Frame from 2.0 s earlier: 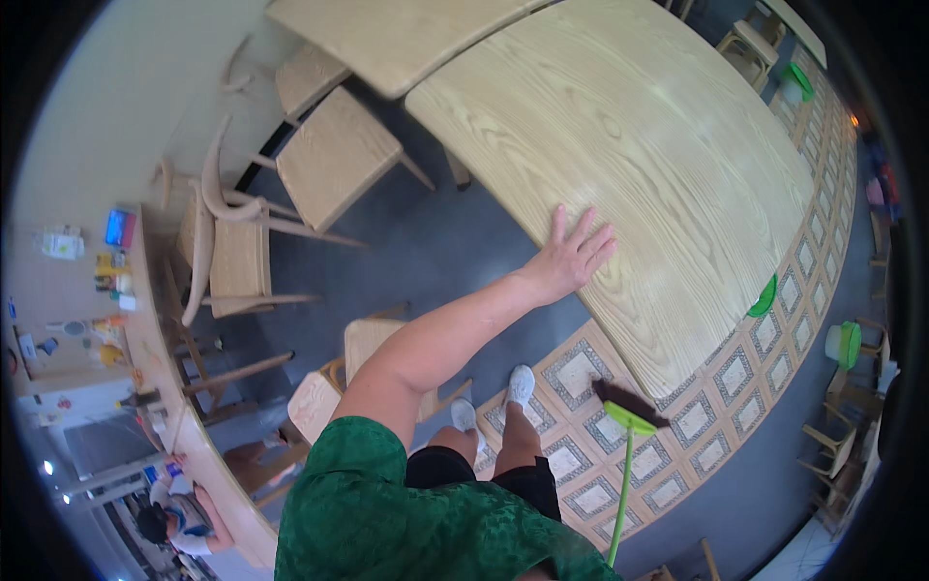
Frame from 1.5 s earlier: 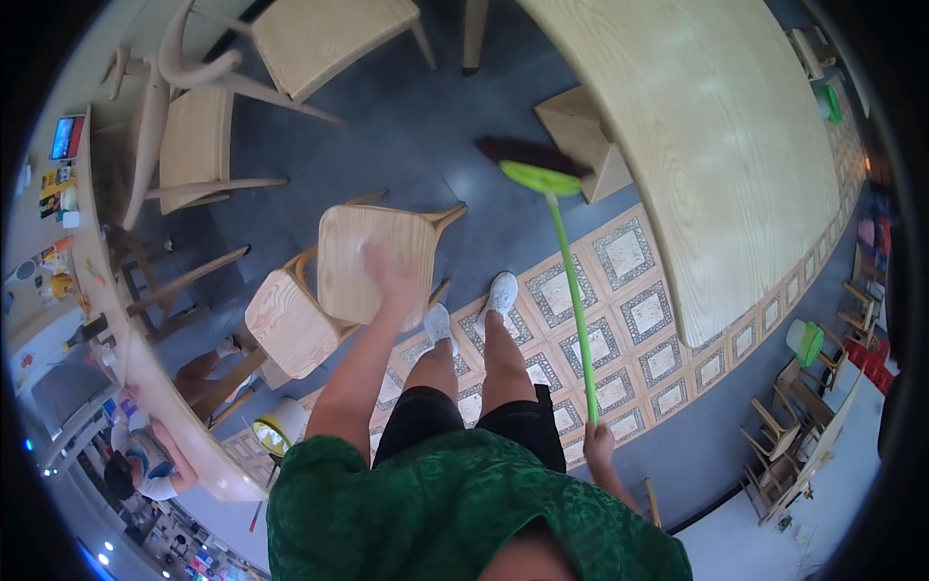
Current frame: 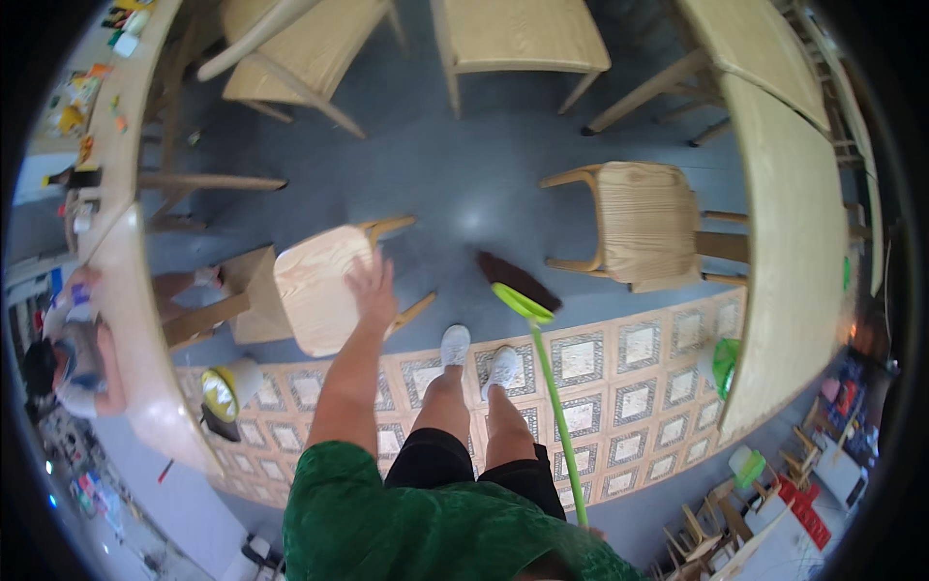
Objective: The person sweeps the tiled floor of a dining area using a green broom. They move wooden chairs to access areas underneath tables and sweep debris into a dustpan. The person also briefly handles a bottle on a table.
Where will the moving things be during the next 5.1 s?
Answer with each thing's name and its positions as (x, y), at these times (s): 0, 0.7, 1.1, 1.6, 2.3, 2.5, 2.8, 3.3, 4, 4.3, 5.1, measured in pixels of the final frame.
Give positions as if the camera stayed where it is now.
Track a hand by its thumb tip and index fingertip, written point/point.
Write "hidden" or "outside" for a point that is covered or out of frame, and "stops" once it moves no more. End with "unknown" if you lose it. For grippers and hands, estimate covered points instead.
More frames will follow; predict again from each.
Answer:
green broom: (549, 378) (539, 227) (575, 169) (580, 154) (548, 88) (516, 18) outside outside outside outside outside
wooden stool: (331, 288) (293, 335) stops
wooden chair with curved backrest: (520, 32) (520, 32) (507, 1) (569, 0) outside outside stops
left hand: (394, 289)/(394, 261) (393, 118)/(379, 104) outside outside outside outside outside outside outside outside outside
right hand: (578, 520)/(577, 530) (592, 382)/(600, 371) (629, 303)/(633, 301) (633, 273)/(641, 274) (597, 184)/(603, 195) (553, 80)/(557, 92) (546, 20)/(557, 31) outside outside (528, 6)/(535, 8) outside

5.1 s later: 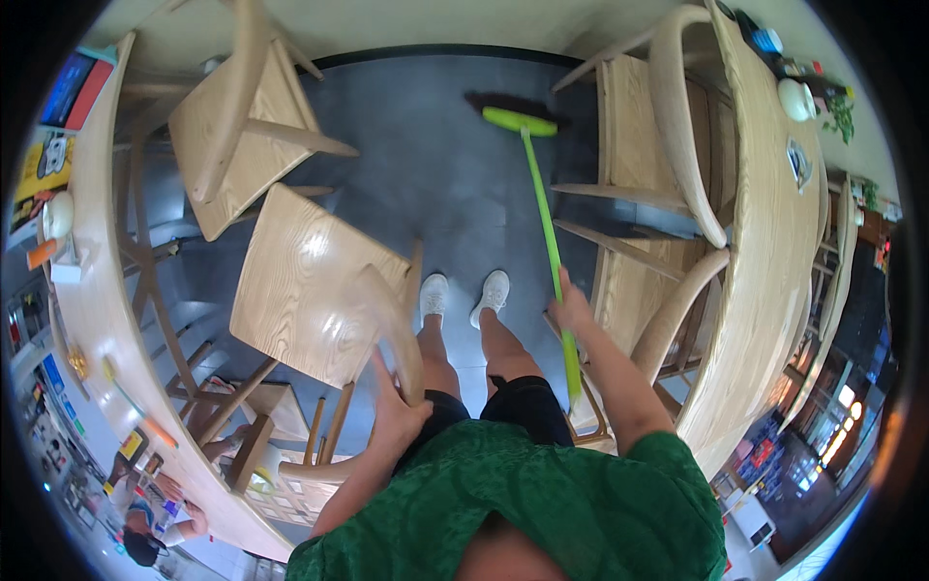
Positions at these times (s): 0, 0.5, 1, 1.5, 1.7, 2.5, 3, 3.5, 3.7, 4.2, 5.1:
green broom: (544, 218) (480, 162) (502, 301) (532, 278) (525, 366) (529, 417) (546, 406) (467, 375) (442, 318) (427, 295) (187, 305)
wooden chair with curved backrest: (319, 298) (308, 318) (309, 325) (312, 326) (313, 331) (314, 350) (307, 358) (301, 358) (306, 354) (355, 411) (348, 426)
left hand: (427, 405)/(390, 358) (392, 471)/(380, 440) (393, 475)/(382, 448) (388, 474)/(381, 443) (386, 470)/(377, 442) (388, 467)/(378, 441) (390, 475)/(377, 447) (342, 460)/(341, 464) (351, 467)/(354, 468) (448, 495)/(455, 495) (473, 504)/(465, 509)
right hand: (558, 303)/(566, 266) (516, 239)/(513, 199) (565, 384)/(556, 336) (551, 366)/(561, 328) (553, 445)/(556, 410) (533, 482)/(544, 450) (547, 465)/(562, 434) (522, 434)/(520, 390) (503, 376)/(494, 320) (530, 346)/(516, 294) (200, 291)/(191, 283)

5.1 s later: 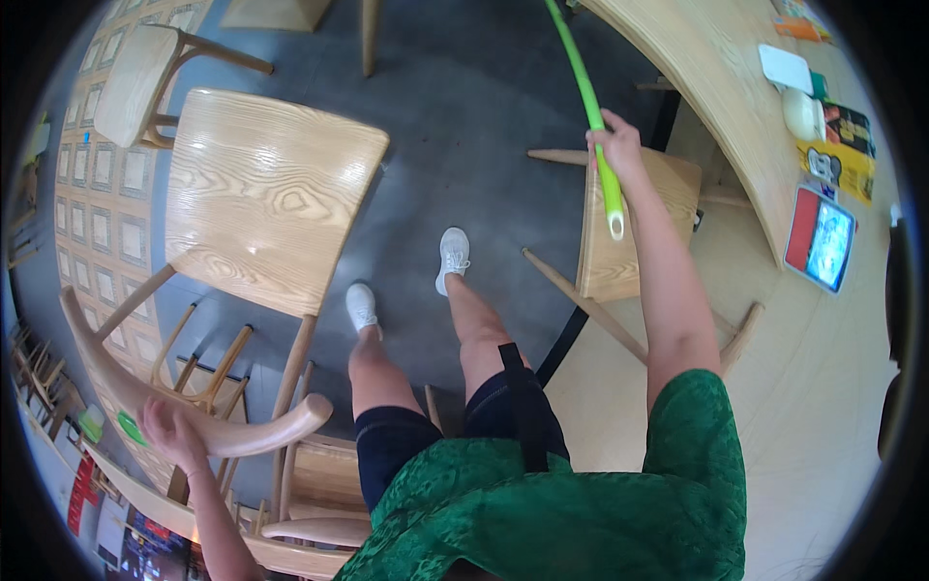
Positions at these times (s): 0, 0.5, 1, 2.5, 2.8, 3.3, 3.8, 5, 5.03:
green broom: (584, 84) (529, 123) (549, 49) (512, 308) (528, 337) (517, 390) (612, 485) (713, 349) (713, 329)
wooden chair with curved backrest: (264, 211) (266, 208) (264, 209) (252, 219) (250, 226) (252, 222) (269, 243) stops
wooden chair with curved backrest: (631, 232) (631, 232) (631, 232) (631, 232) (631, 232) (631, 232) (647, 231) (488, 127) (489, 126)
left hand: (172, 415)/(158, 403) (173, 418)/(166, 408) (175, 417)/(169, 408) (180, 406)/(175, 398) (183, 399)/(177, 391) (184, 395)/(174, 386) (617, 383)/(658, 364) (342, 253)/(366, 238) (337, 254)/(362, 239)
right hand: (588, 135)/(595, 113) (590, 238)/(580, 203) (568, 107)/(578, 83) (564, 421)/(573, 381) (577, 451)/(584, 414) (541, 456)/(545, 417) (600, 543)/(603, 514) (644, 379)/(654, 350) (645, 351)/(654, 326)

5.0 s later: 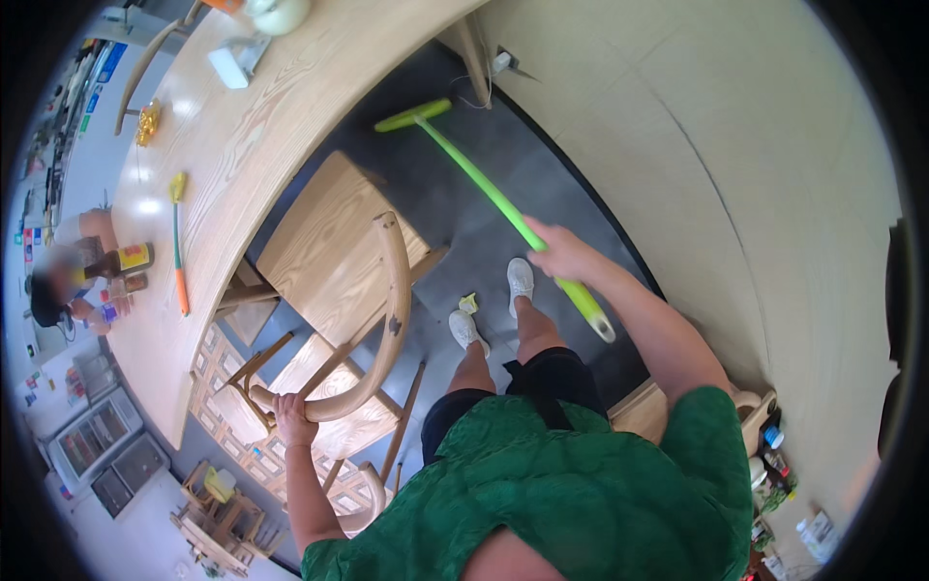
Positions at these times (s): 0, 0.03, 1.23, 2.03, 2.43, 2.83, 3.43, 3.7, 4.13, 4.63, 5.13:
green broom: (489, 189) (475, 177) (452, 109) (550, 313) (606, 335) (662, 273) (644, 265) stops
wooden chair with curved backrest: (341, 261) (341, 260) (342, 253) (341, 259) (340, 260) (340, 258) (342, 260) (338, 243) (422, 142) (429, 129) (416, 125)
left hand: (308, 406)/(307, 396) (307, 408)/(306, 397) (306, 410)/(305, 393) (305, 402)/(307, 389) (307, 401)/(308, 385) (300, 405)/(297, 385) (308, 393)/(306, 394) (313, 365)/(311, 366) (375, 207)/(372, 206) (393, 162)/(376, 181) (324, 463)/(302, 471)
right hand: (537, 261)/(530, 223) (517, 240)/(512, 206) (484, 143)/(478, 126) (600, 401)/(599, 366) (668, 428)/(660, 396) (762, 261)/(744, 256) (470, 285)/(474, 252) (389, 229)/(390, 211) (523, 80)/(524, 80) (539, 37)/(541, 40) (448, 352)/(446, 342)

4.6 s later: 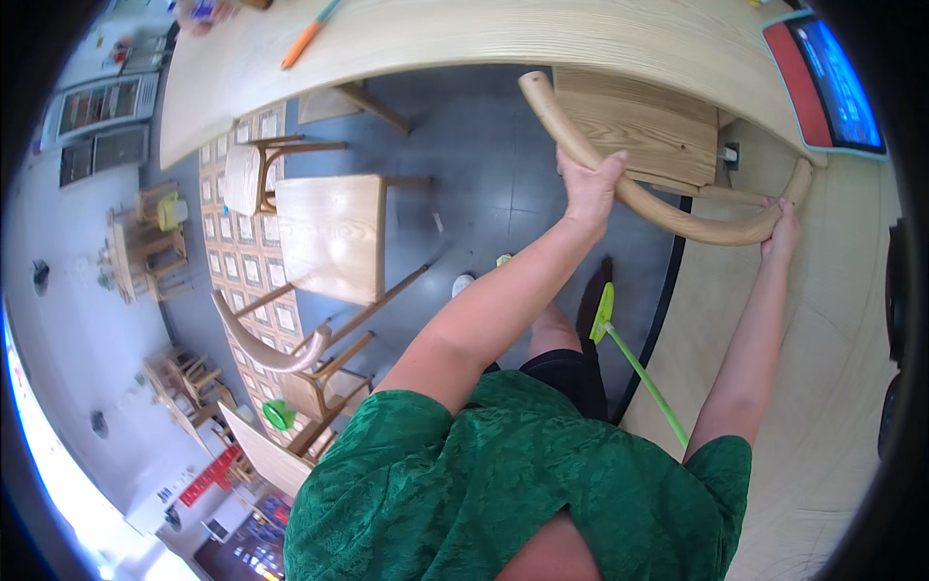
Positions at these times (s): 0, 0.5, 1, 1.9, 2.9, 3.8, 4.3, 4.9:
green broom: (643, 378) (643, 378) (643, 378) (643, 378) (643, 378) (672, 396) (576, 356) (292, 330)
wooden chair with curved backrest: (324, 247) (324, 247) (333, 243) (447, 141) (427, 109) (420, 98) stops
crumpled paper scrap: (504, 260) (504, 260) (504, 260) (504, 260) (504, 260) (504, 260) (504, 260) (383, 266)
left hand: (623, 156)/(586, 143) (286, 292)/(261, 284) (248, 330)/(258, 327) (331, 211)/(326, 206) (306, 142)/(315, 140) (548, 370)/(560, 335) (551, 430)/(558, 421) (261, 378)/(257, 371)
right hand: (782, 198)/(778, 197) (476, 304)/(478, 292) (324, 346)/(338, 339) (542, 182)/(547, 184) (485, 94)/(497, 111) (676, 400)/(682, 392) (581, 333)/(586, 327) (310, 310)/(316, 309)

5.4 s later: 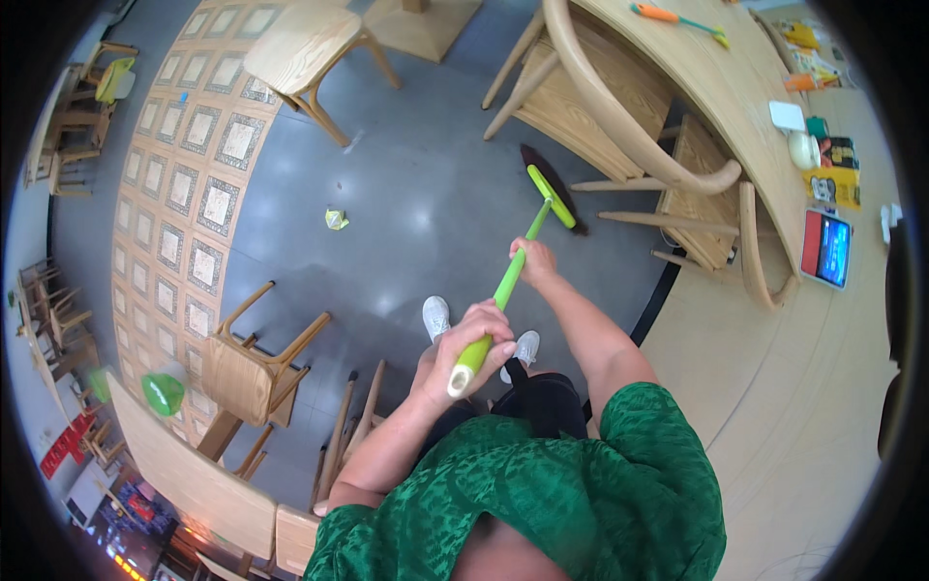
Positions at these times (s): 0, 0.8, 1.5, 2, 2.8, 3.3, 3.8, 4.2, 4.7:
green broom: (515, 269) (414, 155) (385, 214) (345, 320) (450, 325) (330, 256) (418, 340) (314, 251) (357, 261)
crumpled paper scrap: (337, 219) (337, 219) (337, 219) (337, 219) (337, 219) (218, 178) (204, 180) stops
left hand: (509, 344)/(502, 332) (376, 148)/(369, 161) (341, 284)/(330, 287) (342, 471)/(334, 463) (536, 473)/(506, 458) (413, 363)/(374, 354) (538, 438)/(498, 435) (388, 345)/(355, 336) (455, 406)/(432, 399)
right hand: (501, 251)/(503, 251) (411, 134)/(411, 129) (379, 203)/(379, 197) (337, 304)/(337, 299) (468, 363)/(460, 356) (344, 276)/(326, 275) (460, 388)/(448, 379) (348, 295)/(340, 281) (381, 319)/(375, 311)

